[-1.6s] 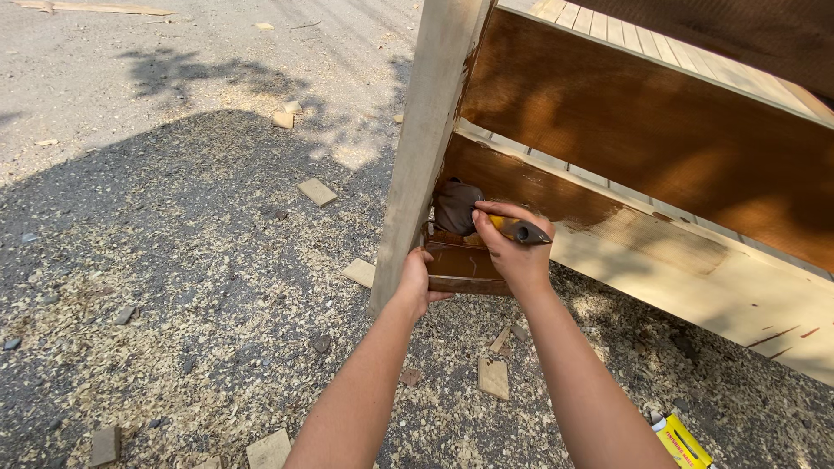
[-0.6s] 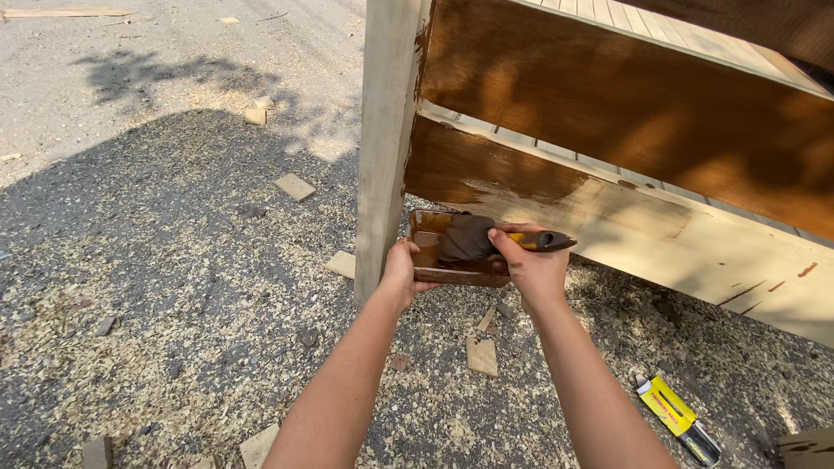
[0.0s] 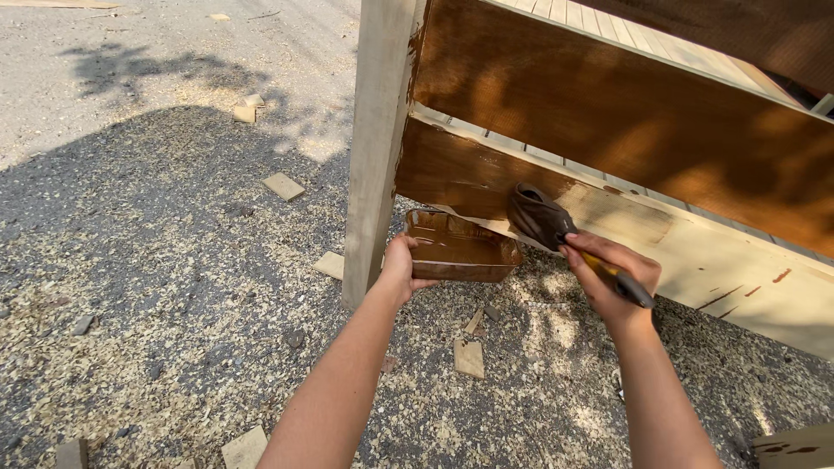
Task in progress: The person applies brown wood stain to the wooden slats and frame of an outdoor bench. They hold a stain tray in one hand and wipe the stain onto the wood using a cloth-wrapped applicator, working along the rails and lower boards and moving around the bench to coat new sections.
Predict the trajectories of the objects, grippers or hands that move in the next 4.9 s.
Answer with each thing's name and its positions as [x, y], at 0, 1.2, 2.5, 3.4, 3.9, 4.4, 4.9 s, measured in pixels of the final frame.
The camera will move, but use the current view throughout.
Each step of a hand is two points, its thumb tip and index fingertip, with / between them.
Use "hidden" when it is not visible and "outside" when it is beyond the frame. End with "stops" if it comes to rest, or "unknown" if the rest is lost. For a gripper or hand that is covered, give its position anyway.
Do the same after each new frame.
plastic tray of brown stain: [460, 248] [454, 248] [477, 257] [483, 259] [491, 262] [510, 277] [515, 274]
cloth-wrapped brush with yellow handle: [573, 242] [473, 199] [685, 248] [552, 210] [594, 216] [696, 301] [590, 270]
left hand: [412, 240]/[424, 238] [413, 237]/[423, 238] [428, 243]/[438, 245] [435, 243]/[445, 247] [441, 247]/[450, 250] [462, 260]/[469, 259] [471, 262]/[477, 261]
right hand: [566, 248]/[570, 241] [468, 207]/[470, 195] [688, 250]/[695, 249] [557, 204]/[566, 197] [595, 212]/[601, 206] [703, 302]/[711, 299] [582, 276]/[583, 263]

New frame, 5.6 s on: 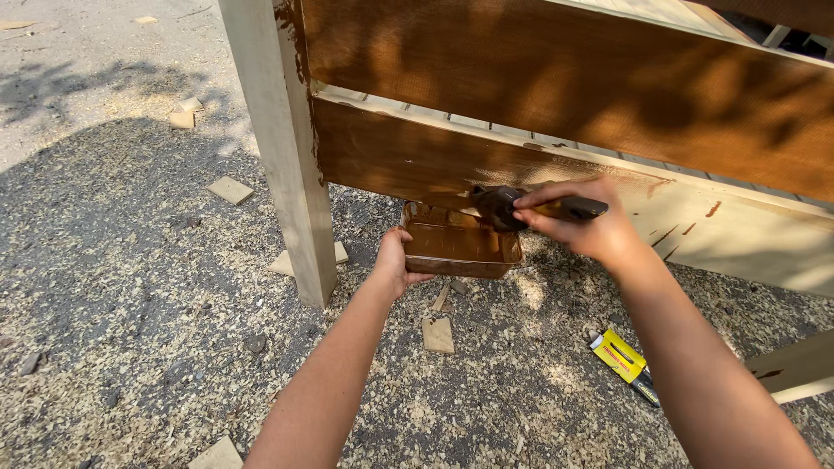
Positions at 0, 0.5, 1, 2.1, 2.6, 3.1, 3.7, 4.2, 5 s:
plastic tray of brown stain: [460, 242] [471, 244] [473, 246] [482, 253] [507, 250] [448, 257] [429, 252] [411, 253] [433, 253]
cloth-wrapped brush with yellow handle: [532, 207] [505, 200] [517, 214] [420, 190] [707, 216] [464, 199] [459, 197] [418, 221] [442, 205]
left hand: [407, 231]/[419, 234] [417, 231]/[432, 235] [422, 234]/[436, 238] [412, 236]/[426, 241] [454, 236]/[466, 241] [410, 240]/[428, 243] [383, 242]/[401, 247] [376, 238]/[390, 242] [391, 239]/[408, 242]
right hand: [527, 218]/[524, 204] [514, 217]/[503, 204] [513, 228]/[513, 214] [415, 199]/[418, 184] [700, 216]/[707, 208] [459, 194]/[465, 189] [455, 190]/[462, 188] [431, 236]/[416, 234] [433, 215]/[434, 199]

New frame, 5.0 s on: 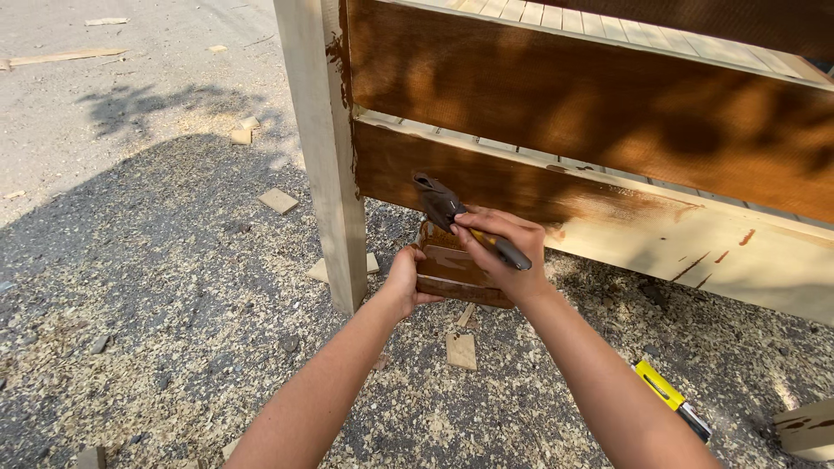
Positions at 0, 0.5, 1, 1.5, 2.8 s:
plastic tray of brown stain: [459, 268] [508, 273] [548, 295] [541, 292] [554, 282]
cloth-wrapped brush with yellow handle: [465, 221] [672, 228] [708, 291] [595, 301] [682, 273]
left hand: [420, 253]/[436, 257] [452, 257]/[464, 264] [498, 276]/[507, 282] [501, 267]/[516, 276] [503, 263]/[514, 271]
right hand: [457, 230]/[458, 215] [669, 230]/[678, 220] [705, 303]/[706, 287] [606, 320]/[589, 303] [670, 282]/[671, 268]

